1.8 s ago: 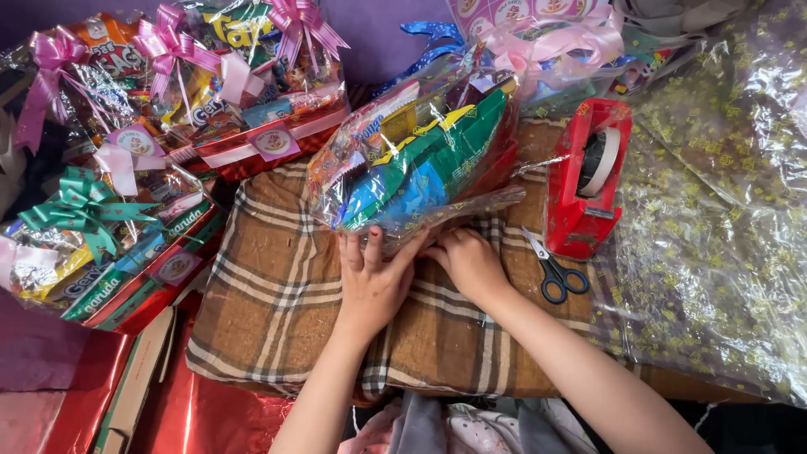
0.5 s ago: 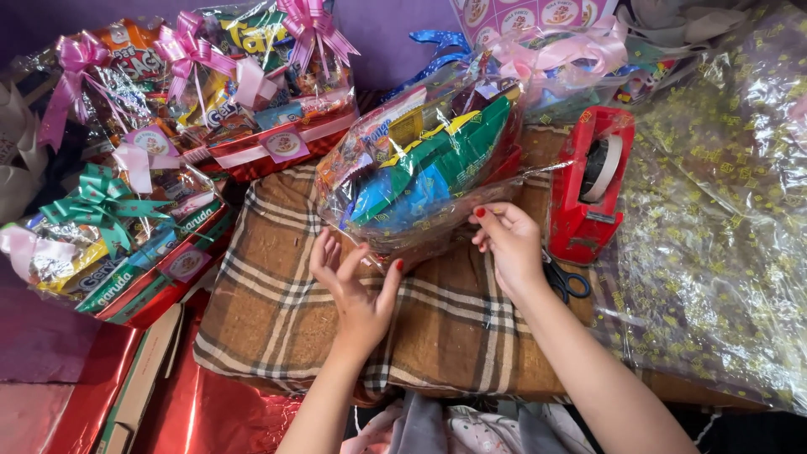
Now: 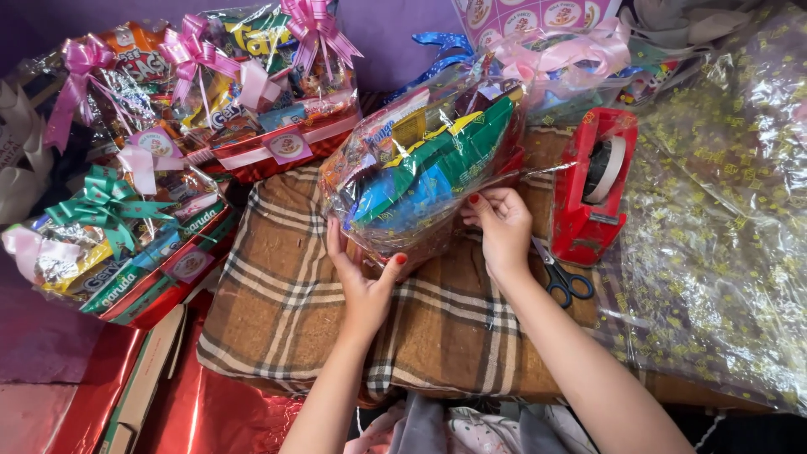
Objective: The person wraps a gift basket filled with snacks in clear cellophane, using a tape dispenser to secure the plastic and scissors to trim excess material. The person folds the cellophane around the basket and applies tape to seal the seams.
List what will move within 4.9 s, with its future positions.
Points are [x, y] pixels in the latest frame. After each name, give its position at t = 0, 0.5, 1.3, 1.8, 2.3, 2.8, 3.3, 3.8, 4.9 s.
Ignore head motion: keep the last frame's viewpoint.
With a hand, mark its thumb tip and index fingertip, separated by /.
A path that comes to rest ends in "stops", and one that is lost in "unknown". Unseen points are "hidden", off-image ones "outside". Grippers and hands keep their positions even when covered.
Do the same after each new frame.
piece of clear tape: hidden hidden hidden hidden hidden [597, 237] [599, 228] [599, 228] [489, 247]
left hand: [407, 255]/[332, 219] [393, 249]/[334, 221] [439, 271]/[371, 247] [457, 269]/[384, 255] [458, 270]/[382, 252] [457, 271]/[381, 255] [454, 275]/[383, 257] stops
right hand: [473, 189]/[478, 193] [614, 213]/[613, 212] [610, 213]/[595, 227] [626, 215]/[610, 211] [615, 207]/[599, 214] [607, 241]/[595, 250] [597, 239]/[590, 250] [596, 238]/[593, 248] [498, 270]/[518, 252]

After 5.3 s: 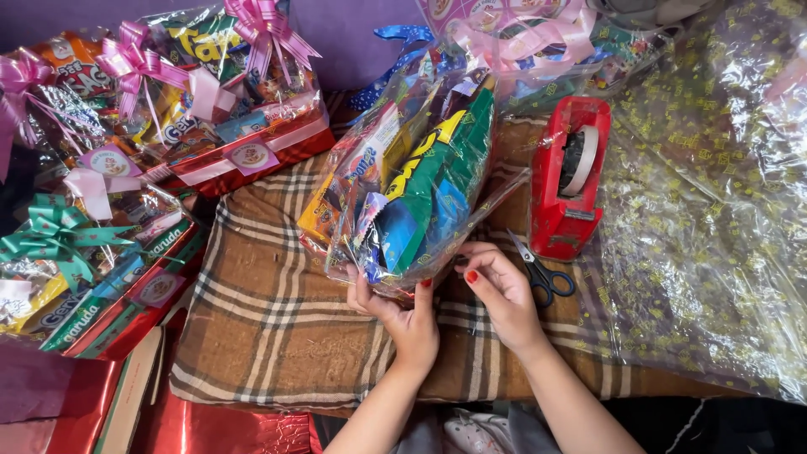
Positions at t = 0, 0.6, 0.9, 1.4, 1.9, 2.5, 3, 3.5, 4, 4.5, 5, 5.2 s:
cellophane-wrapped snack basket without a bow: [400, 180] [401, 182] [401, 182] [403, 181] [401, 183] [388, 176] [364, 173] [360, 174] [359, 178] [366, 174] [362, 177] [362, 180]
left hand: [431, 277]/[362, 269] [433, 275]/[363, 268] [432, 275]/[364, 269] [431, 277]/[364, 267] [440, 288]/[343, 278] [377, 282]/[307, 258] [351, 265]/[263, 251] [357, 252]/[330, 243] [348, 250]/[316, 248] [372, 249]/[344, 231] [369, 249]/[343, 236] [367, 248]/[340, 237]
right hand: [471, 271]/[469, 275] [459, 264]/[456, 266] [451, 259]/[455, 263] [450, 258]/[468, 260] [472, 236]/[479, 205] [436, 238]/[459, 198] [395, 275]/[466, 193] [418, 196]/[422, 194] [425, 185]/[434, 184] [431, 193]/[450, 195] [428, 215]/[426, 211] [486, 198]/[482, 192]

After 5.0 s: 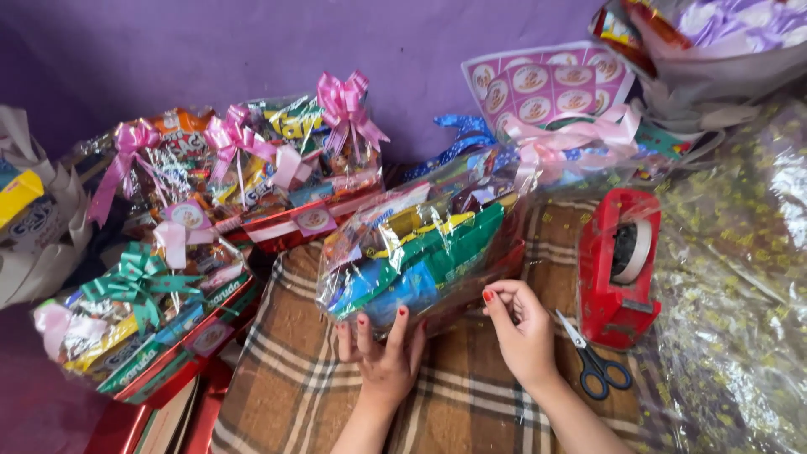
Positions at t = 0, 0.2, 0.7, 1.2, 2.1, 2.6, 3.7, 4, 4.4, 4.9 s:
piece of clear tape: hidden hidden hidden hidden hidden hidden [604, 337] [604, 338] [601, 338] [608, 358]
left hand: [425, 322]/[406, 310] [423, 321]/[403, 310] [509, 331]/[514, 305] [607, 312]/[605, 300] [585, 323]/[582, 316] [579, 326]/[577, 321] [581, 327]/[577, 321] [581, 328]/[577, 322] [581, 328]/[576, 321] [575, 345]/[566, 295]
right hand: [488, 296]/[485, 291] [545, 284]/[540, 278] [607, 325]/[602, 314] [648, 300]/[639, 304] [613, 321]/[603, 326] [617, 326]/[605, 322] [605, 344]/[602, 353] [604, 345]/[601, 352] [600, 346]/[600, 351] [618, 357]/[607, 366]

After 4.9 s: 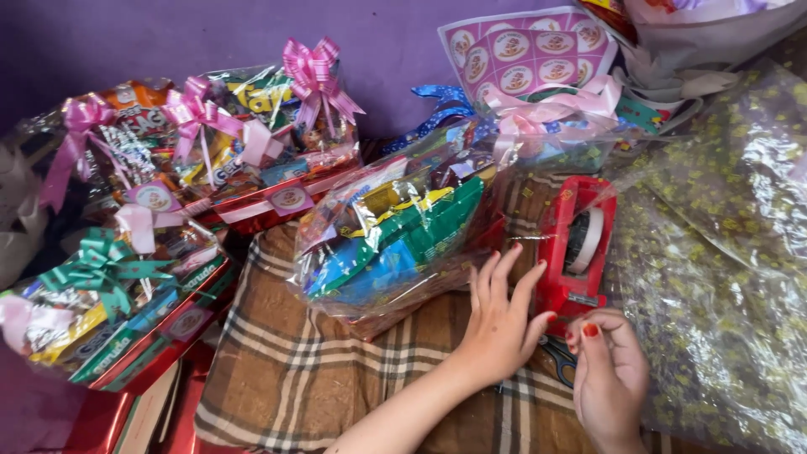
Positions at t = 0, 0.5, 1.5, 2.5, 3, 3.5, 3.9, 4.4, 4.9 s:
cellophane-wrapped snack basket without a bow: [398, 240] [398, 240] [397, 221] [398, 230] [400, 242] stops
piece of clear tape: [580, 325] [428, 309] [392, 269] hidden hidden hidden hidden hidden hidden
left hand: [549, 314]/[541, 266] [401, 337]/[395, 329] [387, 292]/[366, 273] [384, 303]/[300, 301] [320, 292]/[307, 269] [291, 280]/[280, 262] [287, 294]/[290, 269] [563, 321]/[568, 291] [563, 328]/[563, 288]
right hand: [589, 324]/[579, 333] [444, 330]/[442, 314] [397, 275]/[393, 263] [399, 244]/[436, 239] [588, 296]/[599, 295] [621, 310]/[631, 295] [597, 317]/[605, 302] [586, 295]/[585, 294] [599, 314]/[590, 308]

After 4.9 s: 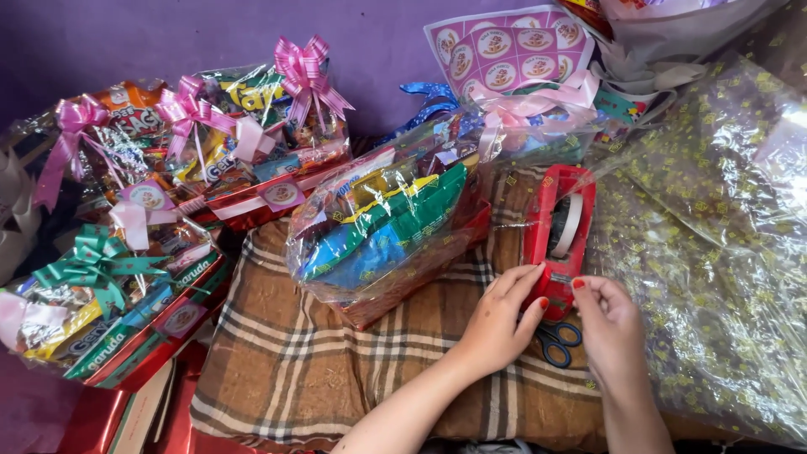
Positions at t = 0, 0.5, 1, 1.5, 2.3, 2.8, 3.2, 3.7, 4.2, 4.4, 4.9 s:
cellophane-wrapped snack basket without a bow: [391, 231] [391, 231] [391, 231] [391, 231] [380, 216] [380, 217] [384, 220] stops
piece of clear tape: hidden [560, 289] [560, 287] [548, 295] [321, 268] [315, 266] [314, 263] stops
left hand: [543, 301]/[543, 265] [544, 306]/[542, 264] [543, 311]/[541, 266] [498, 298]/[503, 266] [303, 289]/[291, 261] [307, 290]/[294, 260] [294, 286]/[300, 263] [300, 271]/[303, 262] [298, 270]/[304, 266] [302, 266]/[307, 266] [296, 275]/[292, 268]
right hand: [578, 289]/[570, 284] [565, 296]/[562, 302] [566, 293]/[563, 297] [553, 296]/[552, 299] [340, 273]/[326, 271] [329, 276]/[322, 264] [329, 272]/[323, 265] [320, 266]/[313, 258] [323, 269]/[312, 262] [327, 267]/[306, 257] [345, 271]/[326, 249]

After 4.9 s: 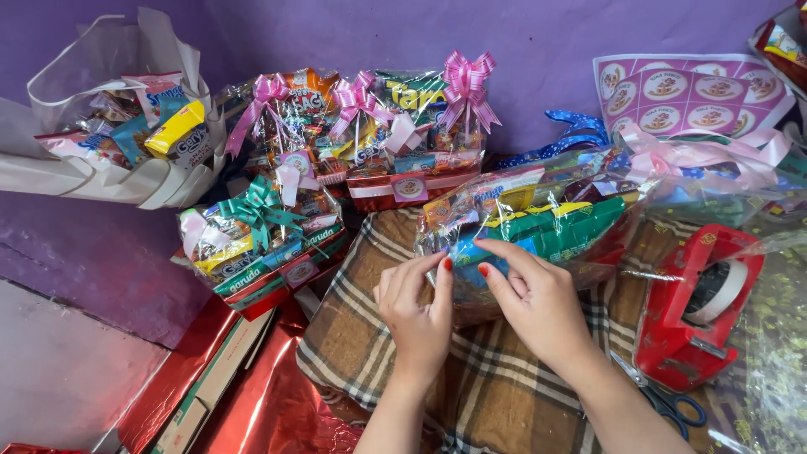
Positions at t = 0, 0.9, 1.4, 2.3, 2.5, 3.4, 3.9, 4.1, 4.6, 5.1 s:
cellophane-wrapped snack basket without a bow: [522, 236] [528, 243] [535, 249] [534, 244] [531, 240] [527, 236] [531, 234] [529, 233] [524, 234] [521, 239]
left hand: [447, 260]/[445, 253] [455, 240]/[437, 255] [452, 254]/[452, 268] [463, 243]/[454, 255] [454, 258]/[437, 246] [437, 255]/[442, 252] [445, 255]/[442, 256] [454, 254]/[442, 255] [453, 256]/[439, 245] [497, 291]/[420, 251]
right hand: [488, 270]/[476, 244] [597, 342]/[597, 304] [631, 361]/[626, 323] [556, 400]/[547, 372] [532, 402]/[521, 382] [523, 406]/[517, 391] [516, 397]/[514, 389] [515, 397]/[513, 388] [518, 398]/[514, 391] [520, 405]/[514, 393]

